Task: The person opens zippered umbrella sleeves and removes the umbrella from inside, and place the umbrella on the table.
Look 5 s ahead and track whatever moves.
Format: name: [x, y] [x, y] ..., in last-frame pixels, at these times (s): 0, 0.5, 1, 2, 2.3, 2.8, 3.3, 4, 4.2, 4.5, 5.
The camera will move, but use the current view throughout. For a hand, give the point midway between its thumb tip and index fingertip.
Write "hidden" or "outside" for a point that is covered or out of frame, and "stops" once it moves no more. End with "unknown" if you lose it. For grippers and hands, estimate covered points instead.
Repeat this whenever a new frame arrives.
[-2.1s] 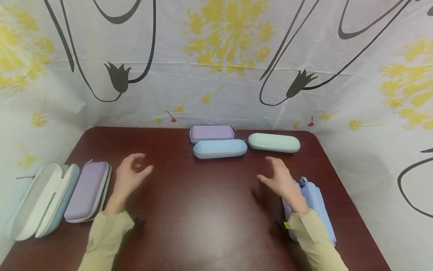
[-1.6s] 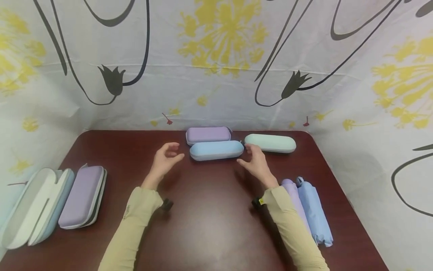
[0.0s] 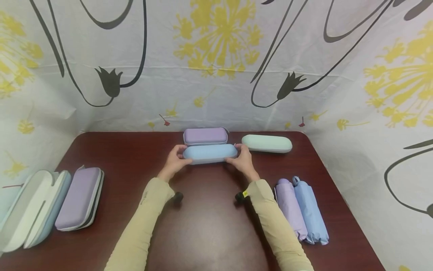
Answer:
light blue zippered umbrella case: [210, 154] [202, 158] [201, 163] [198, 176] stops
left hand: [193, 154] [184, 157] [185, 162] [184, 174] stops
right hand: [235, 152] [227, 158] [228, 164] [231, 172] [229, 165] [225, 165] [227, 167] [234, 170] [235, 171] [236, 172] [238, 179]

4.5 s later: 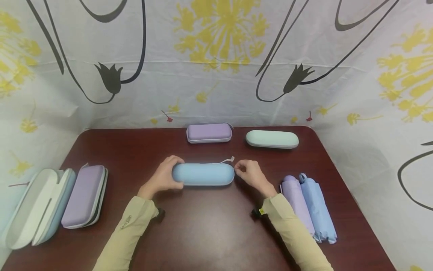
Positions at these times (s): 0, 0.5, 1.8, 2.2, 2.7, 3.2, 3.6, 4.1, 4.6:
left hand: [188, 174] [188, 173] [188, 180] [190, 187] [193, 190] [196, 192] [199, 193] [197, 189] [202, 158]
right hand: [240, 170] [242, 177] [233, 179] [228, 179] [224, 179] [220, 182] stops

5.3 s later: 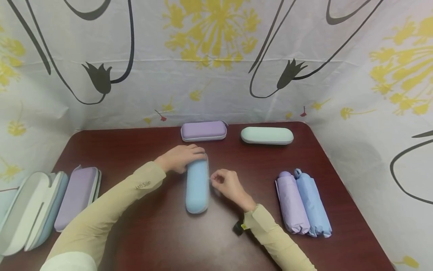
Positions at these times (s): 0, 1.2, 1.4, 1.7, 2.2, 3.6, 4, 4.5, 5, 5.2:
light blue zippered umbrella case: [198, 181] [202, 183] [203, 182] [204, 182] [205, 182] [208, 176] stops
left hand: [199, 162] [197, 167] [196, 168] [196, 169] [195, 170] [196, 171] [196, 172] [196, 173] [193, 172] [192, 173]
right hand: [217, 180] [222, 182] [225, 184] [228, 184] [231, 185] [246, 187] stops

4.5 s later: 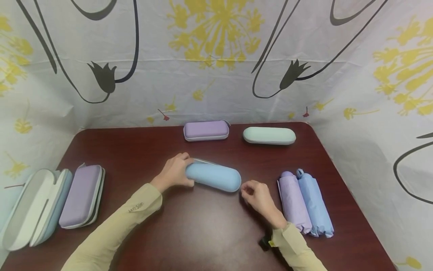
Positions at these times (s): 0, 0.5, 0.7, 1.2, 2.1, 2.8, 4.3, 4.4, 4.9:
right hand: [246, 191] [247, 190] [248, 188] [248, 188] [248, 188] [246, 183] [233, 182] [231, 182] [220, 183]

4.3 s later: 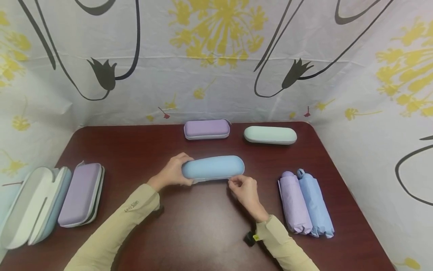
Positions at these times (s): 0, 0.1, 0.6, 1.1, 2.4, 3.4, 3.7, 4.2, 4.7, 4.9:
light blue zippered umbrella case: [213, 169] [213, 169] [213, 168] [213, 168] [212, 172] [208, 179] [206, 179] stops
left hand: [198, 171] [198, 171] [198, 171] [198, 171] [198, 168] [200, 156] [202, 153] [204, 152] [193, 158] [196, 169]
right hand: [234, 182] [232, 182] [221, 183] [213, 184] [236, 173] [224, 197] [219, 201] [218, 200] [220, 184] [217, 181]

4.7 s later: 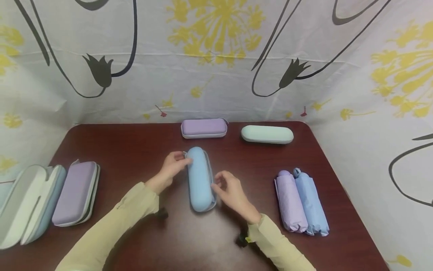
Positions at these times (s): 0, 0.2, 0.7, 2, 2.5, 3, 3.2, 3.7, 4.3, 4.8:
light blue zippered umbrella case: [201, 178] [200, 179] [199, 179] [198, 180] [196, 179] [196, 179] [196, 179] [197, 180] [179, 179] [149, 180]
blue and black folded umbrella: hidden hidden [206, 181] [206, 181] [206, 180] [207, 180] [207, 180] [214, 178] [245, 182] [265, 194]
left hand: [191, 157] [193, 168] [195, 171] [195, 174] [194, 177] [194, 179] [195, 178] [195, 179] [176, 178] [145, 179]
right hand: [218, 183] [214, 179] [213, 176] [209, 174] [207, 169] [207, 170] [207, 169] [219, 164] [251, 170] [271, 183]

